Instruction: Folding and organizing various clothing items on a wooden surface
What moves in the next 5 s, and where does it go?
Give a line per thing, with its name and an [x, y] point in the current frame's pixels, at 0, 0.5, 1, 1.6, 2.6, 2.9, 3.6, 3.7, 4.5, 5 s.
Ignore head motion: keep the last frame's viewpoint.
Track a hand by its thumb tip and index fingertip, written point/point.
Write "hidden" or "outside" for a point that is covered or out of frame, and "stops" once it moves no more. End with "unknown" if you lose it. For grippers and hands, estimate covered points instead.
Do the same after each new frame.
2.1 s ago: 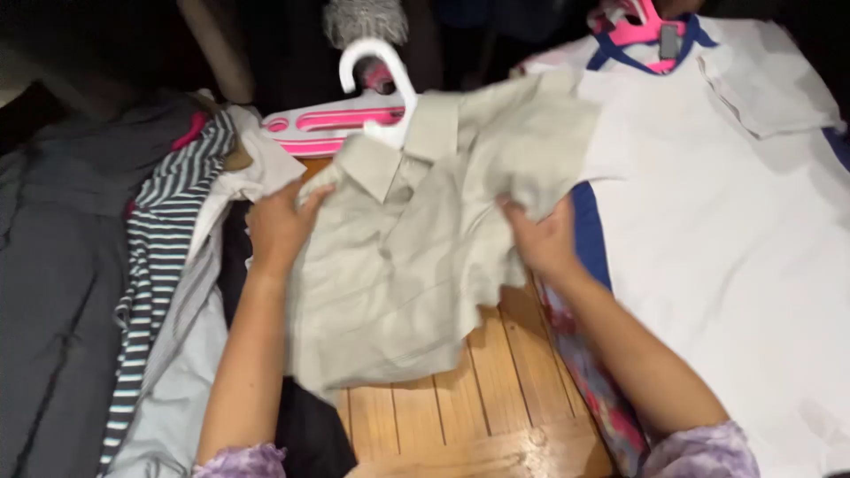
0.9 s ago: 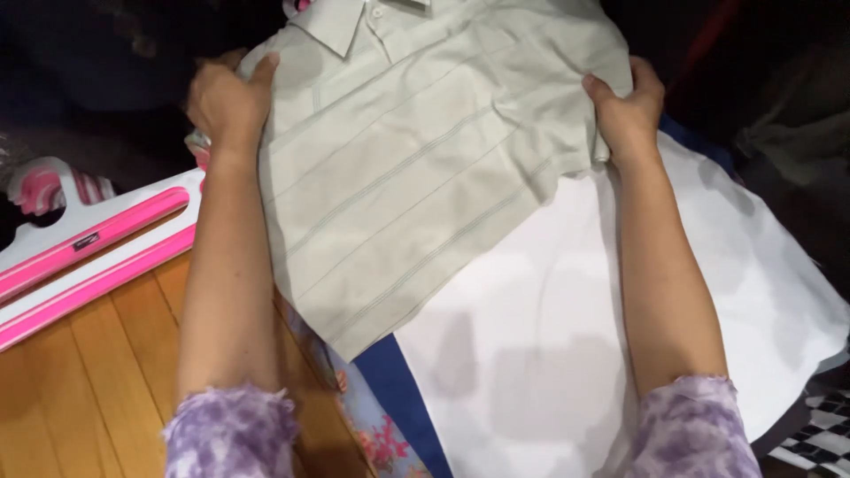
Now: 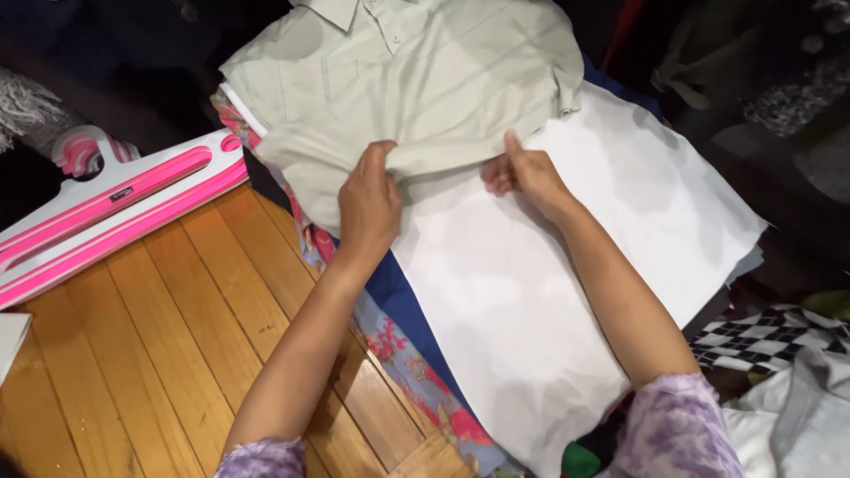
pale green striped shirt on white hanger: [405, 93] [430, 130] [474, 189] [517, 227] [509, 190] [502, 183] [505, 192] [507, 192] [489, 202] [487, 205]
left hand: [384, 176]/[393, 147] [427, 274]/[432, 233] [493, 350]/[504, 335] [607, 470]/[573, 466] [293, 95]/[256, 57] [301, 90]/[284, 82] [288, 78]/[277, 75] [288, 70]/[275, 70] [421, 105]/[399, 66] [390, 105]/[395, 82]
right hand: [509, 129]/[486, 172] [616, 110]/[619, 107] [710, 181]/[715, 175] outside [391, 100]/[400, 69] [368, 47]/[387, 25] [407, 58]/[408, 43] [402, 78]/[409, 53] [463, 86]/[455, 72] [491, 134]/[496, 130]

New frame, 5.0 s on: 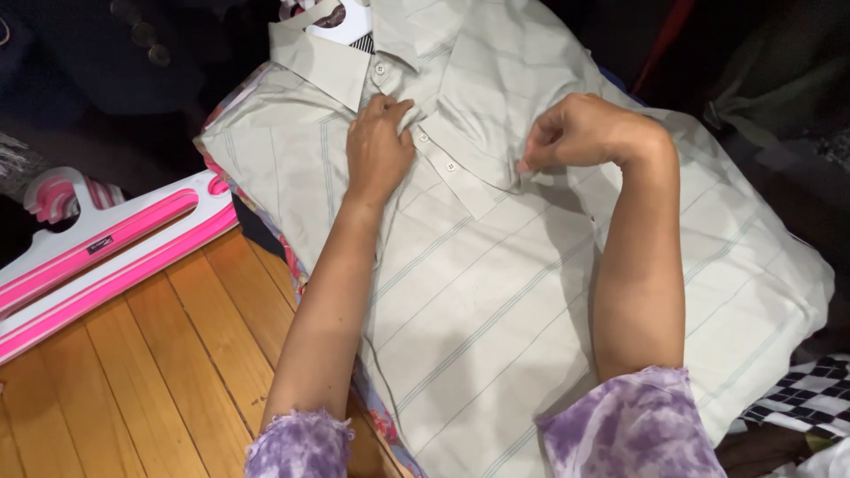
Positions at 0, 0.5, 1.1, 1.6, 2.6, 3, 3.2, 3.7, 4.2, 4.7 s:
left hand: [406, 132]/[412, 107] [410, 106]/[404, 98] [386, 93]/[377, 50] [347, 144]/[340, 130] [492, 229]/[466, 213] [508, 252]/[503, 241] [495, 259]/[487, 221] [452, 230]/[468, 232] [500, 279]/[503, 234] [445, 219]/[446, 198]
right hand: [526, 170]/[531, 164] [524, 148]/[531, 129] [463, 132]/[459, 100] [425, 191]/[408, 182] [442, 123]/[442, 117] [474, 103]/[469, 117] [479, 98]/[476, 112] [485, 126]/[470, 119] [495, 97]/[481, 108] [470, 115]/[471, 110]

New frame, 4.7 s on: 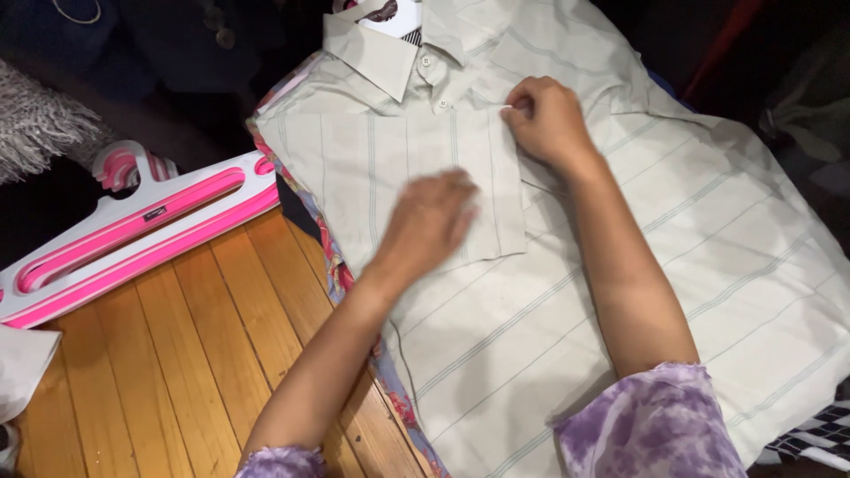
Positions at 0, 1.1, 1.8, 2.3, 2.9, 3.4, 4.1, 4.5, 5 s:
pale green striped shirt on white hanger: [558, 239] [549, 218] [542, 213] [538, 220] [548, 251] [549, 259] [536, 265] stops
left hand: [473, 210]/[476, 189] [298, 111]/[279, 104] [260, 106]/[263, 105] [444, 174]/[431, 134] [473, 164]/[453, 124] [477, 189]/[465, 148] [457, 290]/[452, 252] [363, 296]/[360, 250] [475, 321]/[502, 291]
right hand: [506, 111]/[508, 105] [464, 37]/[464, 38] [408, 32]/[409, 26] [406, 71]/[403, 44] [625, 132]/[645, 112] [640, 141]/[654, 115] [656, 215]/[656, 213] [565, 277]/[577, 267] [562, 410]/[555, 355]

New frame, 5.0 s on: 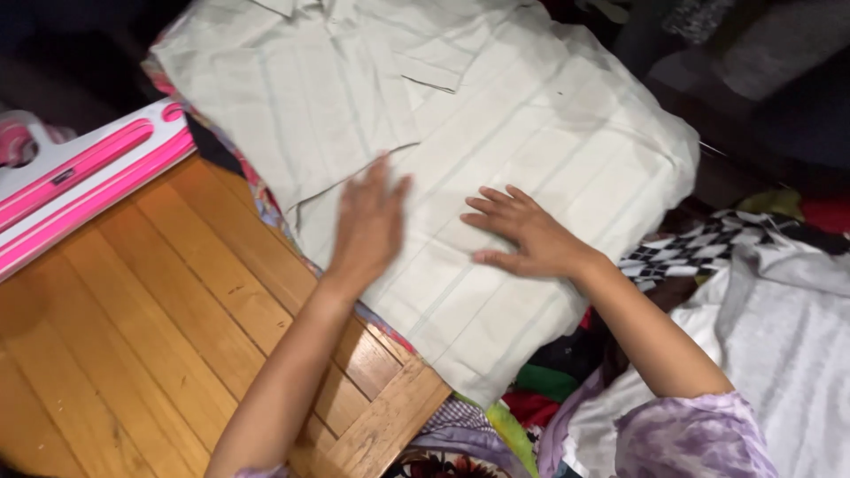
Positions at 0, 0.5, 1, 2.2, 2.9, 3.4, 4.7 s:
left hand: [395, 210]/[411, 178] [535, 262]/[536, 220] [500, 159]/[496, 125] [379, 295]/[377, 244] outside outside outside
right hand: [474, 259]/[462, 220] [610, 126]/[641, 107] [565, 82]/[585, 66] [449, 272]/[479, 220] [157, 362]/[151, 312] outside outside

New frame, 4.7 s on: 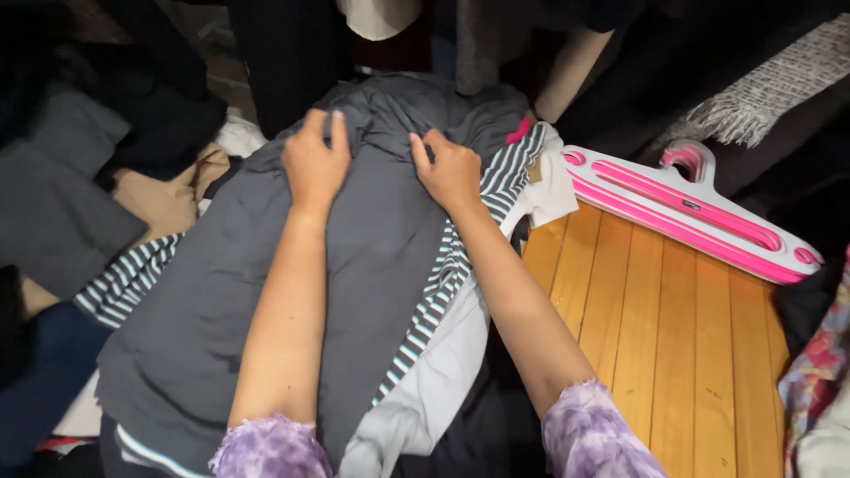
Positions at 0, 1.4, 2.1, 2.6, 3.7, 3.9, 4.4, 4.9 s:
dark gray top: [319, 259] [320, 274] [334, 281] [323, 304] [346, 269] [372, 286] [498, 315] [592, 331]
left hand: [337, 115]/[329, 122] [342, 136]/[347, 138] [369, 165]/[350, 151] [415, 228]/[430, 214] [310, 129]/[311, 107] [349, 134]/[350, 114] [521, 198]/[520, 185] [591, 218]/[580, 208]
right hand: [410, 139]/[425, 149] [418, 141]/[430, 108] [453, 206]/[459, 198] [491, 164]/[523, 144] [535, 175]/[541, 181] [563, 220]/[580, 215] [789, 306]/[792, 284] [839, 324]/[846, 318]

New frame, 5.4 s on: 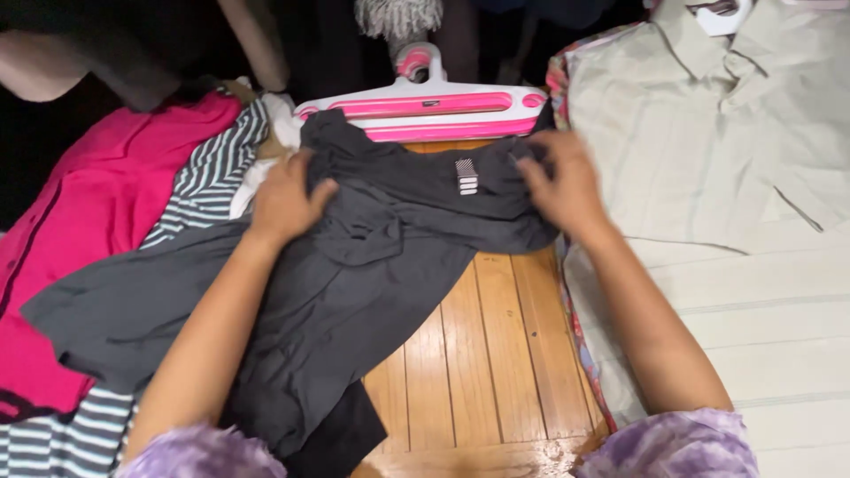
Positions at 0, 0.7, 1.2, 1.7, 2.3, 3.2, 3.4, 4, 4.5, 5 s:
dark gray top: [332, 272] [322, 276] [335, 274] [384, 236] [405, 227] [403, 219] [403, 219] [403, 223] [391, 214] [395, 202]
left hand: [335, 183]/[310, 153] [190, 193]/[179, 165] [329, 229]/[324, 230] [349, 237]/[337, 228] [336, 219]/[339, 214] [380, 289]/[378, 281] [377, 268]/[377, 272] [319, 234]/[327, 223] [196, 201]/[217, 181] [223, 216]/[237, 201]
right hand: [522, 162]/[530, 138] [561, 157]/[566, 134] [462, 268]/[445, 259] [429, 292]/[415, 263] [496, 242]/[488, 233] [453, 284]/[455, 283] [452, 282]/[453, 281] [507, 196]/[500, 185] [565, 185]/[543, 166] [611, 178]/[596, 164]

